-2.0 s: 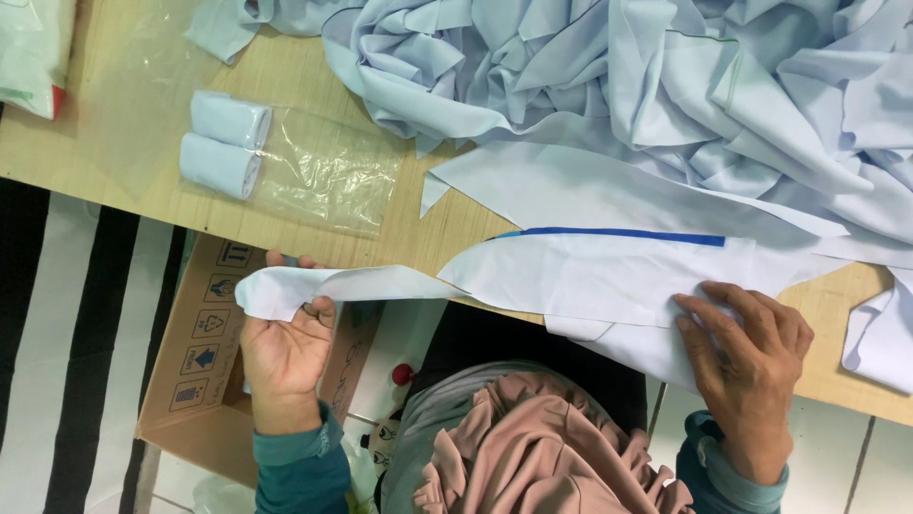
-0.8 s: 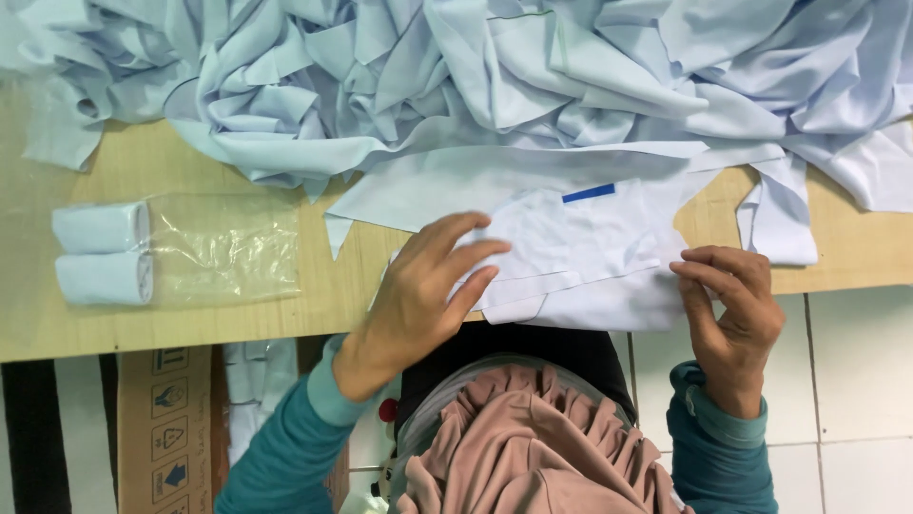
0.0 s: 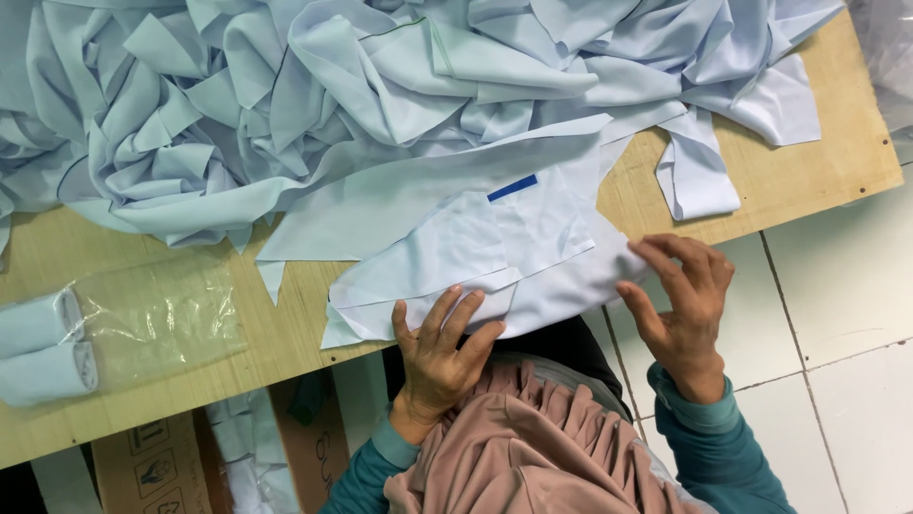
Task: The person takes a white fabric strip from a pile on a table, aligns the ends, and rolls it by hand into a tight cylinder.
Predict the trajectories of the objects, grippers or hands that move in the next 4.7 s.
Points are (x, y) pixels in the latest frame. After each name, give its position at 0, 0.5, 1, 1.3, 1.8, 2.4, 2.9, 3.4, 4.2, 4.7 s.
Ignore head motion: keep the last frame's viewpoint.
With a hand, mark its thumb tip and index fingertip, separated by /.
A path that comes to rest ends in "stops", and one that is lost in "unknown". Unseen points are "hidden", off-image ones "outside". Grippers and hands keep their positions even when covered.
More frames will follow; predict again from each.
curved white fabric panel with dark edge: (559, 290) (553, 312) (572, 350) (584, 389) (618, 394) (587, 244) (491, 259) (486, 266) (492, 238) (693, 215)
left hand: (501, 329)/(501, 320) (491, 345)/(499, 347) (508, 364)/(512, 366) (514, 385)/(522, 390) (529, 396)/(534, 374) (383, 287)/(407, 285) (375, 299)/(390, 297) (374, 309)/(389, 301) (450, 298)/(464, 290) (504, 279)/(488, 249)
right hand: (618, 281)/(632, 247) (643, 323)/(649, 315) (716, 394)/(713, 380) (737, 428)/(732, 457) (749, 372)/(743, 381) (772, 192)/(811, 134) (626, 221)/(607, 208) (593, 224)/(582, 207) (461, 312)/(461, 265) (759, 174)/(729, 142)

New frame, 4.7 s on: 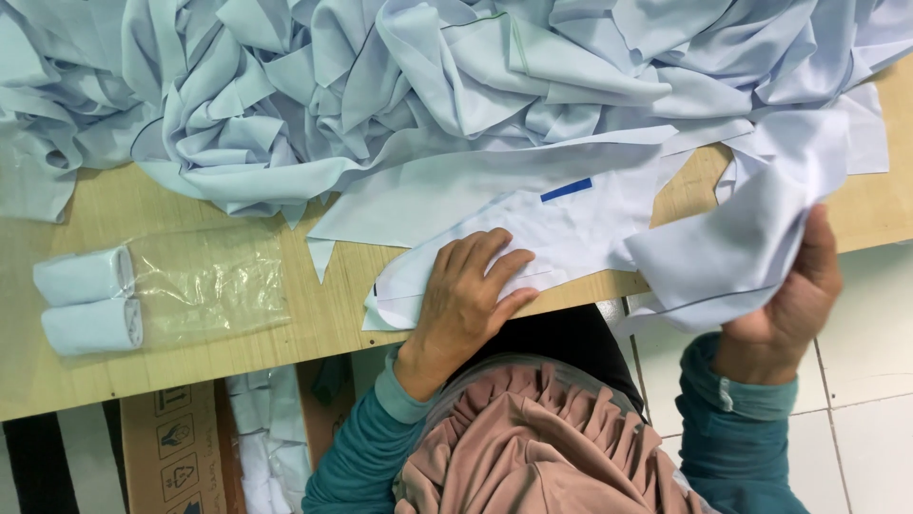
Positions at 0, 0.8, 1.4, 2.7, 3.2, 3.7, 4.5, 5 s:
white fabric strip with blue stripe: (531, 231) (502, 175) (472, 113) stops
curved white fabric panel with dark edge: (735, 243) (808, 294) (539, 219) (540, 293) (496, 310) (509, 304) (503, 269) (494, 268)
left hand: (536, 288)/(524, 257) (516, 130)/(511, 142) (416, 226)/(455, 212) (475, 340)/(477, 299) (534, 378)/(556, 342) (439, 303)/(440, 297) (399, 248)/(395, 217) (362, 253)/(357, 211)
right hand: (817, 208)/(787, 173) outside/(907, 246) (558, 309)/(545, 277) (622, 322)/(651, 272) (586, 351)/(579, 276) (579, 307)/(568, 303) (619, 240)/(596, 199) (624, 232)/(608, 187)

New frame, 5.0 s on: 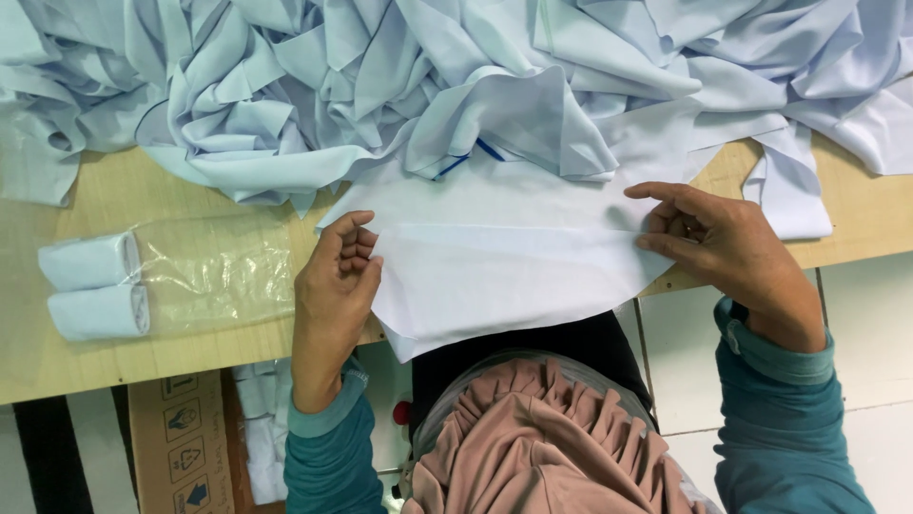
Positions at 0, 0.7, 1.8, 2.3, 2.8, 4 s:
white fabric strip with blue stripe: (506, 123) (506, 123) (506, 123) (487, 129) (497, 259) (487, 257)
curved white fabric panel with dark edge: (511, 280) (507, 279) (481, 325) stops
left hand: (376, 260)/(371, 217) (375, 257)/(361, 219) (387, 204)/(379, 171) (424, 145)/(415, 132) (395, 278)/(406, 276) (389, 275)/(391, 257)
right hand: (646, 244)/(631, 197) (664, 217)/(651, 180) (614, 189)/(637, 136) (576, 142)/(597, 124) (631, 247)/(607, 258) (625, 242)/(606, 242)

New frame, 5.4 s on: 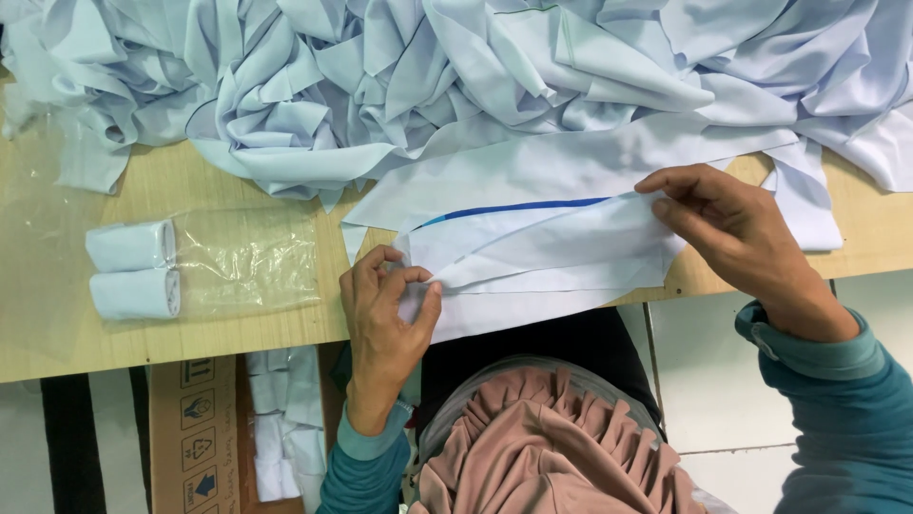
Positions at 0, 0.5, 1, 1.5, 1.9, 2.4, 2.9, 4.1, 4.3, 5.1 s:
left hand: (435, 283)/(427, 277) (423, 275)/(389, 263) (417, 273)/(405, 279) (422, 234)/(411, 224) (424, 230)/(418, 232) (424, 245)/(421, 241) (424, 240)/(418, 234) (417, 223)/(418, 205) (399, 228)/(396, 214) (433, 266)/(426, 258)
right hand: (660, 204)/(644, 190) (648, 218)/(635, 189) (625, 215)/(617, 183) (624, 211)/(620, 178) (617, 208)/(618, 183) (579, 225)/(565, 182) (552, 227)/(550, 191) (616, 202)/(606, 180) (619, 204)/(611, 179) (634, 199)/(621, 177)

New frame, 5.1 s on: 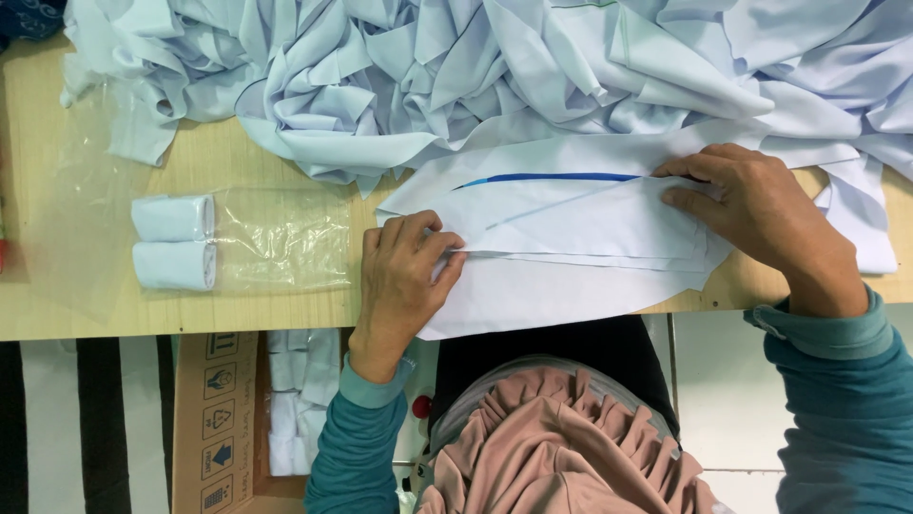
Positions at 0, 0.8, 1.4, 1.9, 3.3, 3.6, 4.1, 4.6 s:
white fabric strip with blue stripe: (564, 218) (588, 222) (588, 222) (588, 222) (588, 222) (588, 222) (588, 222) hidden
curved white fabric panel with dark edge: (535, 293) (535, 293) (535, 293) (535, 293) (559, 285) (570, 285) (591, 272) (594, 246)
large pointed white fabric piece: (556, 154) (585, 147) (586, 187) (576, 201) (574, 209) (582, 209) (595, 212) (612, 202)
left hand: (461, 253)/(455, 244) (443, 166)/(436, 145) (423, 205)/(424, 193) (399, 196)/(416, 183) (498, 320)/(490, 295) (504, 320)/(504, 315) (499, 283)/(499, 277) (497, 223)/(498, 216)
right hand: (672, 199)/(660, 176) (684, 148)/(690, 110) (701, 196)/(721, 193) (692, 229)/(701, 228) (689, 256)/(694, 244) (686, 270)/(689, 249) (672, 301)/(685, 253) (684, 264)/(697, 256)

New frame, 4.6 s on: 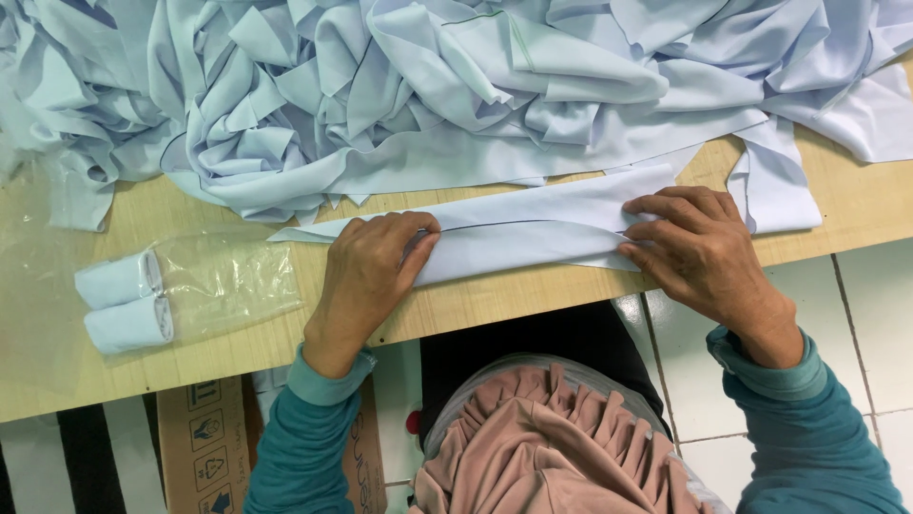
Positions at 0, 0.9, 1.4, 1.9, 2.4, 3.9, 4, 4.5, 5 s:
curved white fabric panel with dark edge: (514, 250) (501, 242) (502, 238) (474, 243) (477, 243) (475, 246) (470, 249) (468, 243) (469, 239)
large pointed white fabric piece: (521, 206) (517, 202) (521, 201) (535, 200) (543, 197) (560, 194) (554, 194) (536, 192) (532, 188)
left hand: (432, 238)/(431, 231) (411, 222)/(414, 217) (417, 209)/(417, 209) (579, 257)/(592, 240) (590, 242)/(600, 223) (603, 230)/(610, 218) (600, 230)/(612, 214) (608, 226)/(626, 217) (615, 226)/(625, 210)
right hand: (622, 248)/(634, 238) (624, 235)/(631, 226) (625, 243)/(633, 230) (622, 240)/(633, 231) (647, 264)/(645, 250) (691, 186)/(697, 168) (669, 187)/(685, 161) (663, 182)/(681, 178) (664, 182)/(673, 151)

